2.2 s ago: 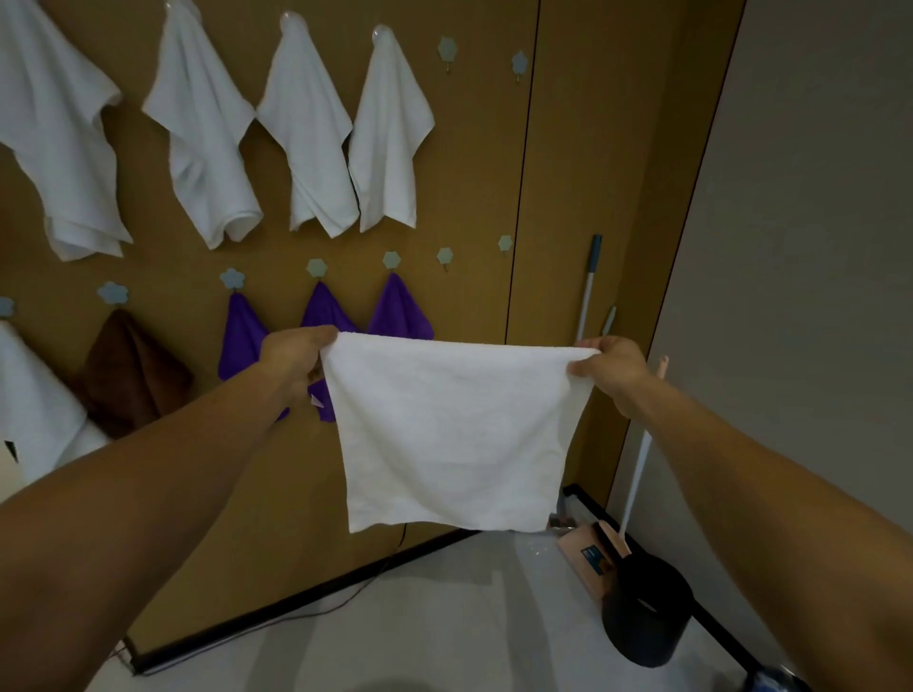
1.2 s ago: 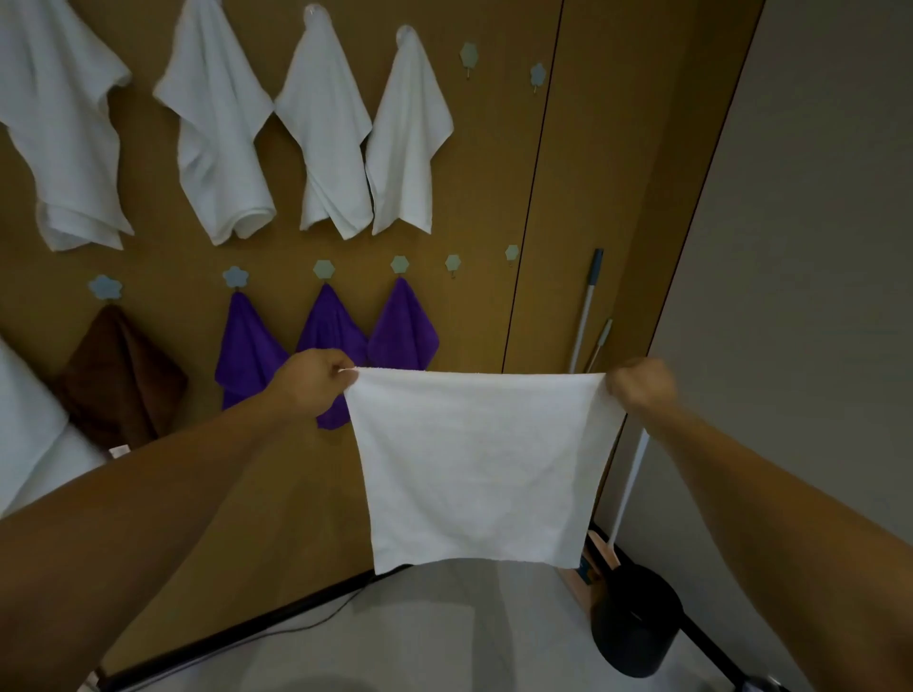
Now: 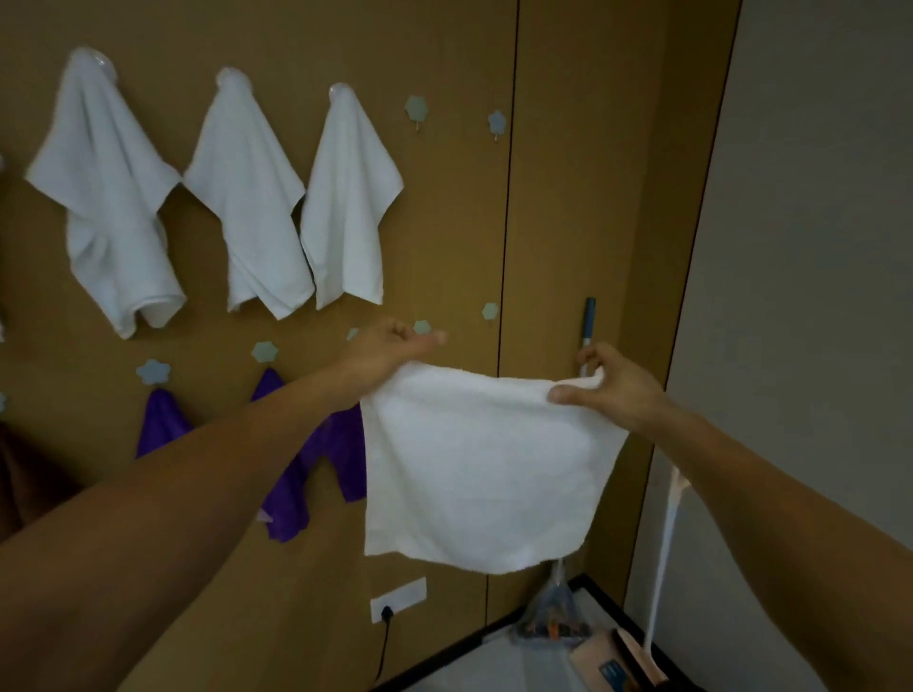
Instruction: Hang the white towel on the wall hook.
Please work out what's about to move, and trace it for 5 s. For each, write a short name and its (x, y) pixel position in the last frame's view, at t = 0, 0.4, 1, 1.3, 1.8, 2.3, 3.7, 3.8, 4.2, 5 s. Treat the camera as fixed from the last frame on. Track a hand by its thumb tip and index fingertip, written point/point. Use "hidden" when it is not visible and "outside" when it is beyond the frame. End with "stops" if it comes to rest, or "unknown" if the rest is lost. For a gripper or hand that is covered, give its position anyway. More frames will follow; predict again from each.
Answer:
white towel: (485, 464) (483, 382) (443, 283) (483, 261) (466, 234) (434, 219) (451, 217) (453, 217) (477, 208) (551, 235)
left hand: (440, 332)/(421, 342) (445, 345)/(427, 350) (429, 259)/(424, 267) (435, 226)/(439, 229) (433, 147)/(426, 157) (401, 110)/(391, 114) (413, 161)/(418, 156) (414, 162)/(414, 159) (427, 196)/(408, 171) (436, 341)/(424, 308)
right hand: (551, 380)/(573, 369) (535, 335)/(566, 353) (520, 258)/(521, 256) (484, 231)/(485, 232) (458, 155)/(465, 169) (430, 120)/(438, 126) (434, 154)/(431, 158) (430, 159)/(426, 160) (438, 200)/(445, 193) (469, 324)/(488, 304)

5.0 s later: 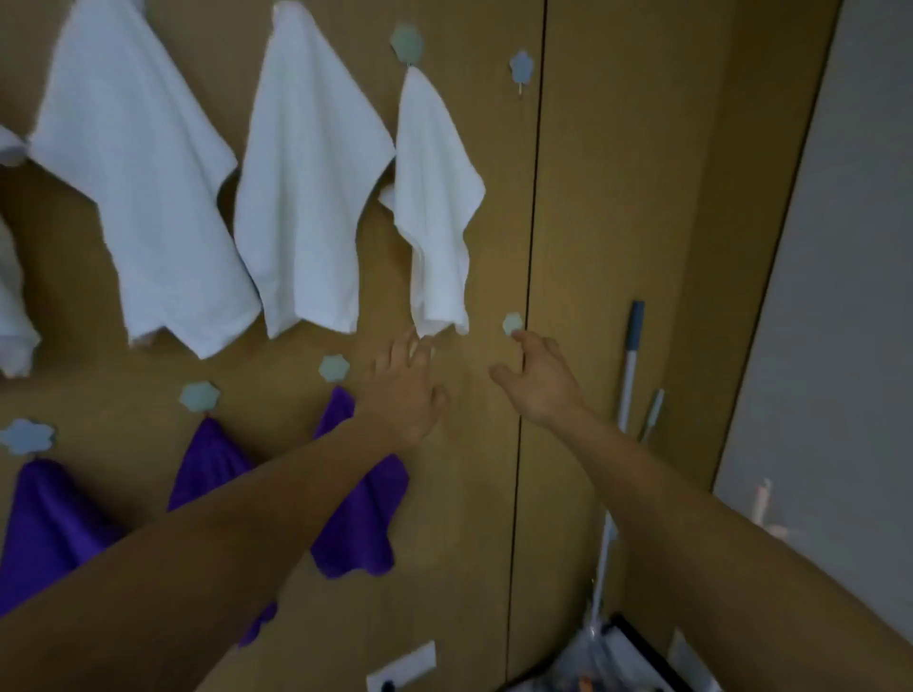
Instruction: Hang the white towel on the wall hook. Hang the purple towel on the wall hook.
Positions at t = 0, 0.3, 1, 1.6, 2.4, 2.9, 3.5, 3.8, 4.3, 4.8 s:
left hand: (441, 387)/(422, 337) (503, 559)/(487, 496) outside outside outside outside outside unknown
right hand: (491, 363)/(517, 329) (567, 557)/(587, 505) outside outside outside outside outside unknown

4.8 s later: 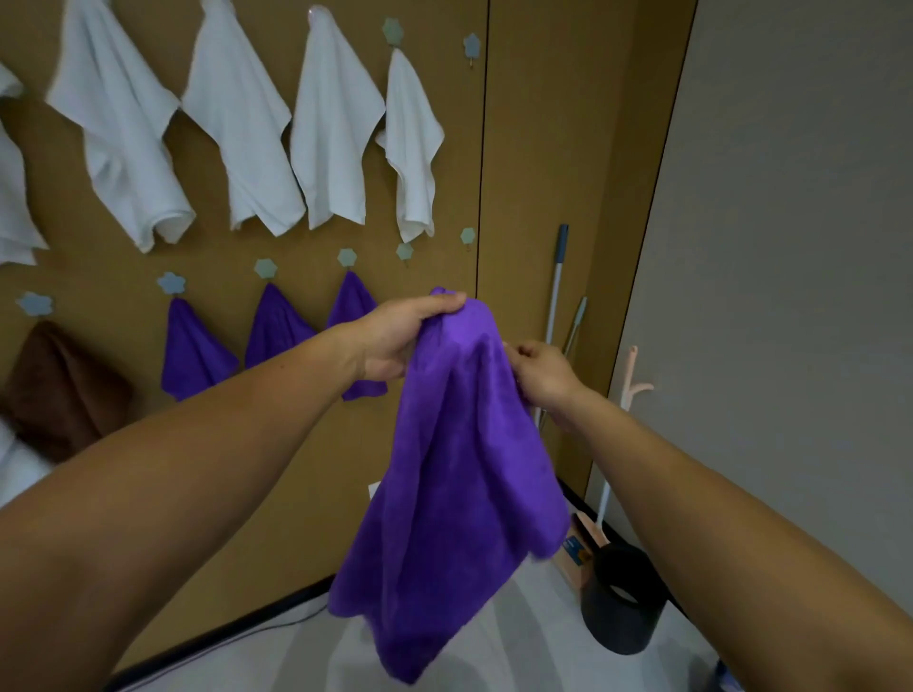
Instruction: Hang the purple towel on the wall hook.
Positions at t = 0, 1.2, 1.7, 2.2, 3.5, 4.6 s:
purple towel: (454, 485) (416, 442) (441, 449) (443, 461) (445, 474) (512, 449)
left hand: (472, 308)/(477, 330) (319, 308)/(327, 322) (298, 315)/(308, 327) (309, 340)/(309, 352) (326, 366)/(333, 367) (376, 373)/(365, 375)
right hand: (497, 341)/(495, 369) (541, 342)/(551, 372) (552, 325)/(576, 294) (549, 359)/(554, 346) (560, 391)/(564, 384) (559, 353)/(581, 360)

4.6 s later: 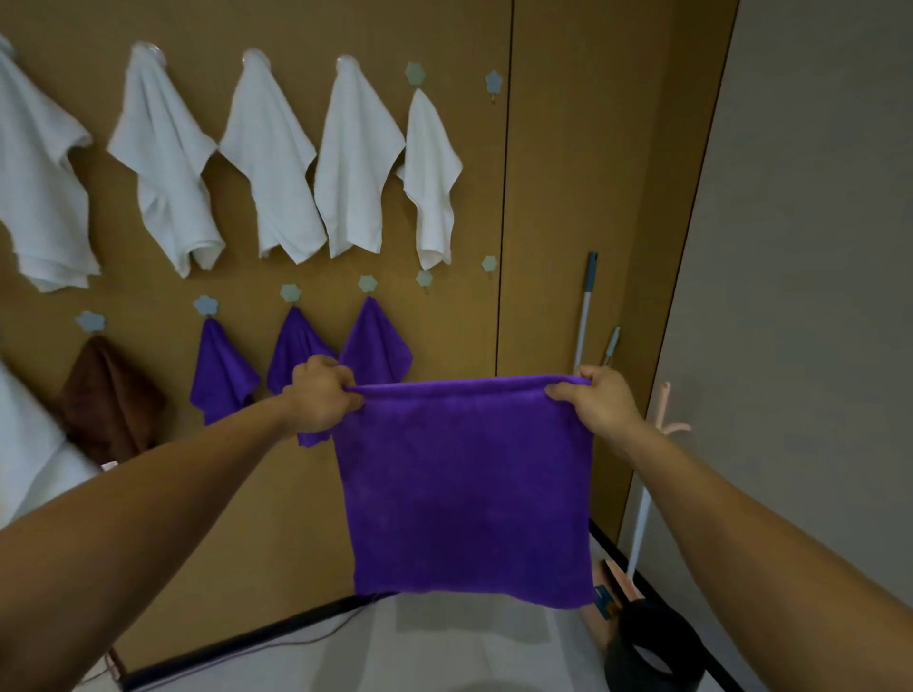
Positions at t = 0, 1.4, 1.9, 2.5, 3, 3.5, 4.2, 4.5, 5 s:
purple towel: (468, 492) (443, 369) (435, 344) (425, 360) (435, 361) (429, 363) (431, 358) stops
left hand: (358, 401)/(345, 403) (439, 301)/(436, 312) (420, 279)/(418, 284) (419, 308)/(423, 316) (420, 306)/(418, 302) (422, 317)/(431, 309) (425, 329)/(410, 316) (427, 344)/(414, 326) (435, 433)/(430, 413)
right hand: (543, 390)/(567, 399) (459, 300)/(463, 302) (444, 278)/(441, 282) (432, 295)/(441, 298) (436, 305)/(431, 300) (436, 310)/(433, 309) (445, 333)/(449, 320) (459, 355)/(467, 344) (465, 429)/(481, 420)

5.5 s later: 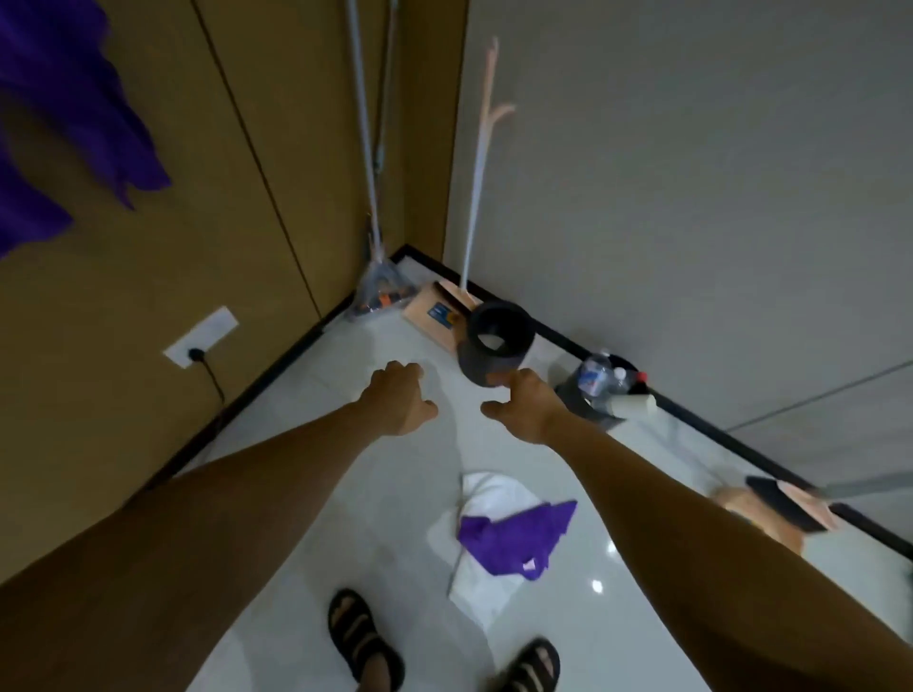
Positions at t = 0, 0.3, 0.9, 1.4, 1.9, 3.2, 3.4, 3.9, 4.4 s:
purple towel: (516, 539) (516, 539) (516, 539) (521, 548) (572, 506) (548, 376) (608, 364) (569, 278) (502, 314)
left hand: (436, 404)/(414, 372) (518, 507)/(500, 482) (489, 554)/(484, 539) (494, 559)/(489, 538) (572, 487)/(572, 449) (626, 339)/(581, 313) (682, 115)/(673, 144) outside/(600, 17) (398, 93)/(431, 122)
right hand: (482, 405)/(490, 377) (564, 525)/(565, 504) (528, 579)/(526, 560) (531, 547)/(527, 551) (559, 456)/(557, 456) outside outside/(641, 47) (766, 56)/(674, 169) (711, 61)/(707, 33)

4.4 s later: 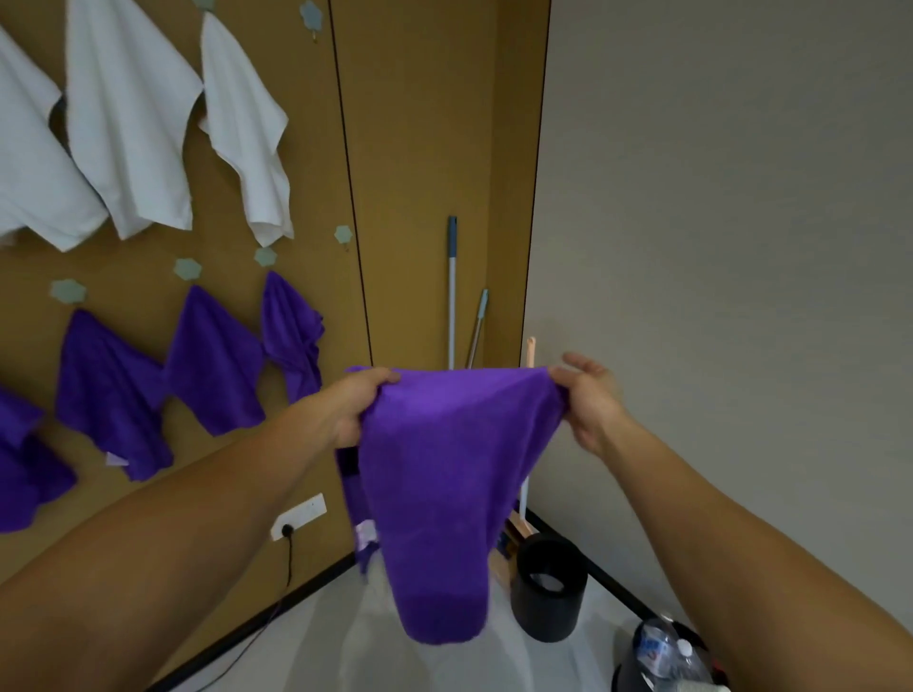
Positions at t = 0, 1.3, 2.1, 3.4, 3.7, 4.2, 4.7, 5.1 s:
purple towel: (445, 485) (432, 501) (466, 489) (376, 380) (385, 362) (366, 305) (361, 302) (361, 312)
left hand: (403, 380)/(414, 390) (328, 407)/(326, 401) (382, 433)/(372, 430) (364, 311)/(362, 319) (360, 284)/(358, 299) (342, 243)/(336, 257) (336, 258)/(339, 268) (340, 262)/(335, 273)
right hand: (546, 374)/(559, 360) (549, 397)/(551, 397) (560, 407)/(582, 392) (391, 309)/(403, 318) (389, 286)/(392, 288) (369, 244)/(371, 248) (355, 251)/(361, 253) (354, 262)/(362, 261)

